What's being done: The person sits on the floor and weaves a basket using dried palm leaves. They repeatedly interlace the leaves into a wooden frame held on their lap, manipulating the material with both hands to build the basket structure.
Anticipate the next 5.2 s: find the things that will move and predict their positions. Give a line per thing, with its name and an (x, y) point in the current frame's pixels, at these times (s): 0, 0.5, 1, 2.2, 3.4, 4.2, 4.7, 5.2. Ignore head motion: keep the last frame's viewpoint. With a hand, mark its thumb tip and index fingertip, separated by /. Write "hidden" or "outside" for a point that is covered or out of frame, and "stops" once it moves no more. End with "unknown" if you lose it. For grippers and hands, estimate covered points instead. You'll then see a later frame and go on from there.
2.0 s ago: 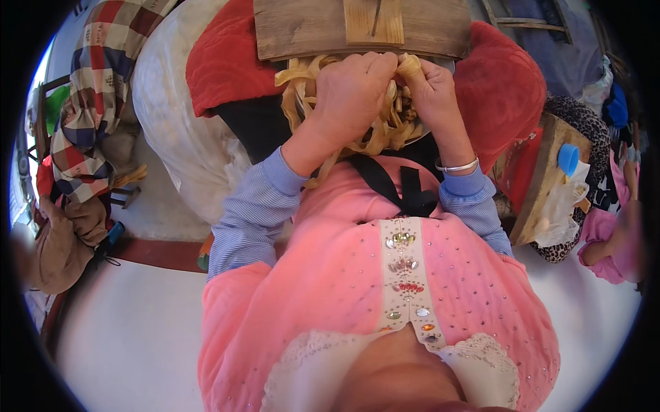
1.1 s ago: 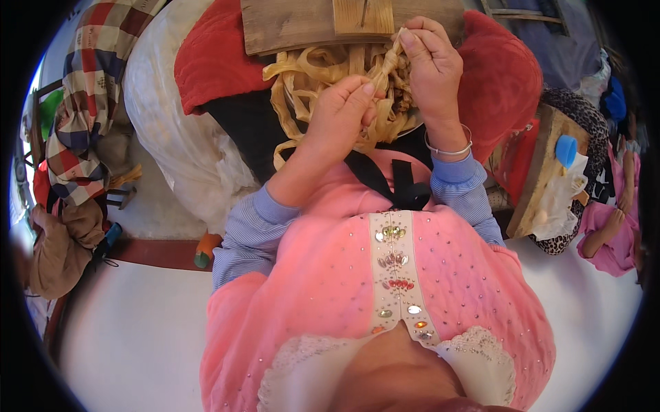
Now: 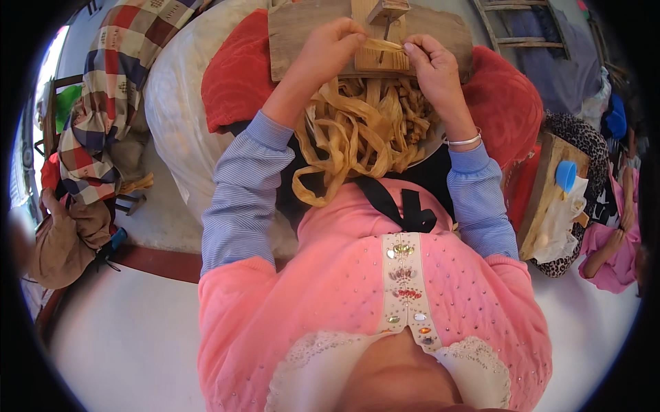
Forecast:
long pale yellow strip: (382, 45) (384, 93) (461, 169) (403, 83) (397, 93) (340, 65) (382, 46) (384, 38)
left hand: (362, 38)/(364, 37) (394, 64)/(407, 77) (410, 101)/(415, 82) (405, 93)/(395, 77) (381, 100)/(386, 93) (339, 69)/(344, 83) (364, 41)/(370, 47) (367, 34)/(367, 38)
right hand: (408, 48)/(404, 43) (402, 49)/(408, 48) (421, 167)/(398, 160) (400, 88)/(393, 84) (400, 98)/(393, 83) (448, 76)/(439, 69) (409, 46)/(401, 43) (410, 42)/(404, 39)

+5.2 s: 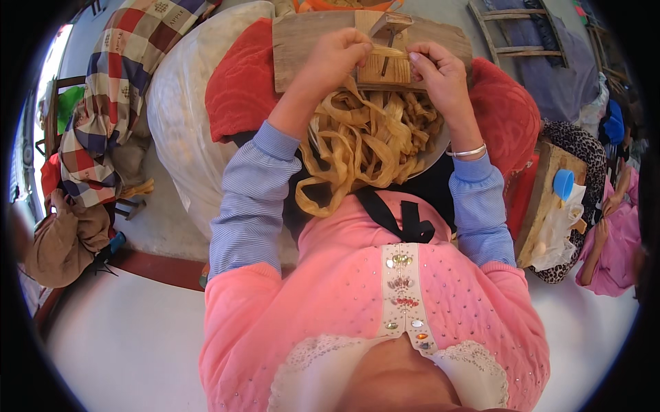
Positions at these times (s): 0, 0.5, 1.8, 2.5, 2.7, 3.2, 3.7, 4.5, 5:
long pale yellow strip: (386, 50) (391, 76) (398, 111) (392, 102) (372, 114) (393, 110) (386, 56) (399, 131) (404, 83)
left hand: (369, 46)/(369, 50) (384, 68)/(384, 70) (386, 118)/(389, 100) (373, 106)/(381, 114) (352, 127)/(351, 119) (381, 104)/(380, 104) (368, 51)/(370, 49) (384, 124)/(383, 124) (411, 110)/(412, 91)
right hand: (411, 54)/(406, 52) (405, 68)/(406, 57) (393, 105)/(377, 109) (397, 100)/(396, 94) (412, 89)/(401, 75) (408, 109)/(403, 109) (406, 58)/(403, 59) (408, 106)/(416, 109) (391, 89)/(389, 77)

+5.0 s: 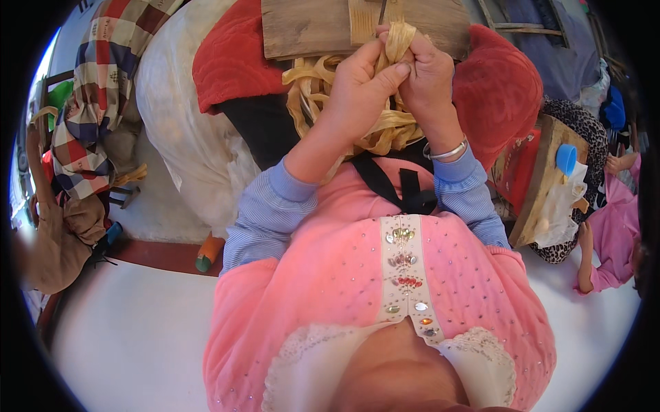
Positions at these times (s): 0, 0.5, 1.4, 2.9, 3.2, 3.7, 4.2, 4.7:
long pale yellow strip: (398, 41) (388, 86) (372, 74) (357, 33) (377, 70) (369, 101) (397, 119) (418, 48)
short knotted yellow strip piece: (414, 45) (414, 48) (414, 48) (407, 51) (474, 336) (478, 325) hidden hidden
left hand: (407, 67)/(407, 50) (378, 97)/(379, 76) (350, 87)/(348, 80) (365, 39)/(371, 41) (381, 76)/(395, 77) (366, 117)/(383, 101) (402, 129)/(406, 134) (412, 68)/(424, 66)
right hand: (385, 48)/(382, 37) (381, 82)/(364, 88) (413, 50)/(408, 34) (425, 53)/(416, 43) (446, 262)/(434, 260) (448, 255)/(446, 244) (394, 100)/(404, 101) (409, 46)/(396, 38)

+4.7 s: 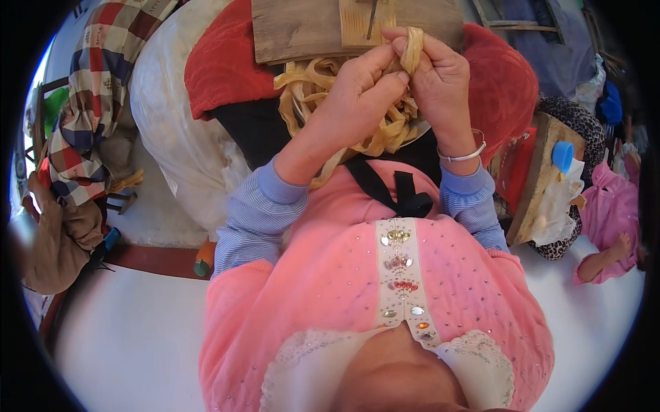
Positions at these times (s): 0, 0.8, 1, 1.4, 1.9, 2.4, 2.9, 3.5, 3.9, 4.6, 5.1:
long pale yellow strip: (411, 49) (390, 75) (386, 75) (381, 83) (391, 64) (378, 68) (381, 30) (366, 38) (402, 61) (389, 43) (392, 84)
left hand: (405, 70)/(417, 68) (384, 106)/(386, 106) (370, 85)/(371, 77) (371, 92)/(379, 70) (378, 67)/(387, 81) (368, 73)/(369, 65) (359, 28)/(364, 27) (358, 25)/(355, 27) (379, 62)/(388, 69) (392, 66)/(396, 59) (390, 93)/(389, 72)
right hand: (402, 47)/(388, 39) (388, 67)/(384, 53) (381, 74)/(375, 77) (379, 80)/(363, 81) (400, 50)/(397, 46) (388, 61)/(379, 59) (407, 24)/(398, 26) (401, 34)/(403, 26) (408, 26)/(413, 28) (385, 44)/(382, 34) (392, 80)/(376, 78)

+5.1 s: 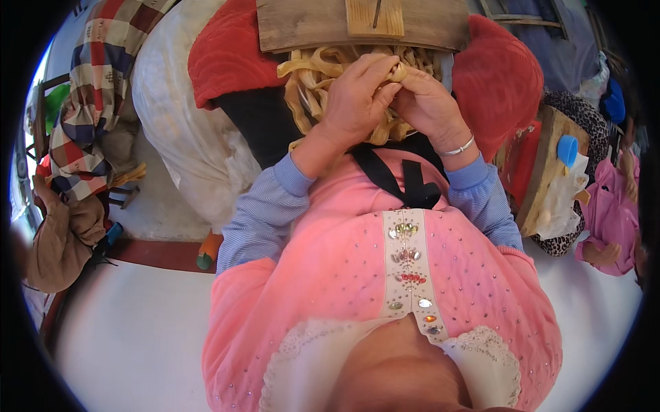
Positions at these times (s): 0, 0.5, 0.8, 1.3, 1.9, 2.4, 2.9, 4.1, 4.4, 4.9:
long pale yellow strip: (398, 72) (387, 69) (377, 62) (396, 48) (383, 9) (379, 39) (424, 238) (398, 46) (392, 56) (385, 64)
left hand: (396, 81)/(396, 60) (365, 75)/(367, 76) (367, 74)/(365, 65) (383, 49)/(381, 49) (359, 6)/(364, 6) (376, 24)/(380, 32) (436, 125)/(451, 101) (396, 55)/(389, 46) (383, 76)/(393, 94) (374, 81)/(361, 83)
right hand: (398, 68)/(382, 66) (408, 51)/(402, 47) (390, 60)/(383, 47) (408, 46)/(399, 46) (406, 5)/(401, 8) (391, 21)/(397, 20) (423, 211)/(407, 205) (399, 56)/(393, 50) (408, 31)/(408, 31) (404, 66)/(410, 62)

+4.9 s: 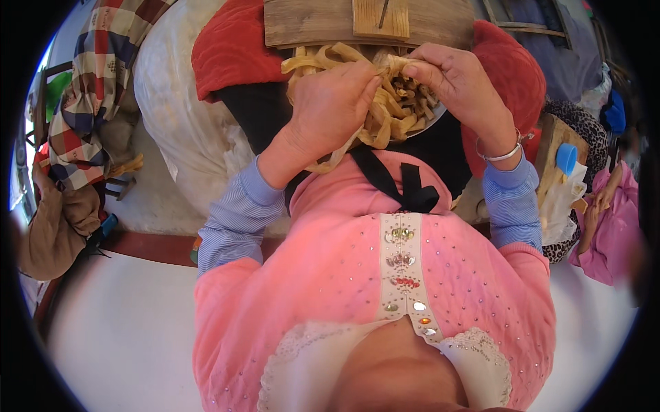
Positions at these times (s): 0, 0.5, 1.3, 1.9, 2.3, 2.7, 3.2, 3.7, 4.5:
long pale yellow strip: (390, 64) (387, 29) (385, 37) (426, 309) (403, 40) (396, 75) (399, 59) (374, 78) (388, 18)
left hand: (378, 80)/(365, 82) (362, 28)/(371, 25) (379, 34)/(375, 30) (424, 234)/(408, 156) (410, 69)/(412, 51) (376, 84)/(385, 65) (396, 64)/(388, 54) (353, 86)/(351, 81) (367, 14)/(372, 15)
right hand: (409, 67)/(414, 64) (430, 37)/(437, 46) (425, 48)/(441, 22) (389, 258)/(395, 242) (398, 43)/(393, 32) (390, 73)/(381, 77) (401, 66)/(396, 61) (410, 63)/(400, 53) (414, 15)/(408, 18)

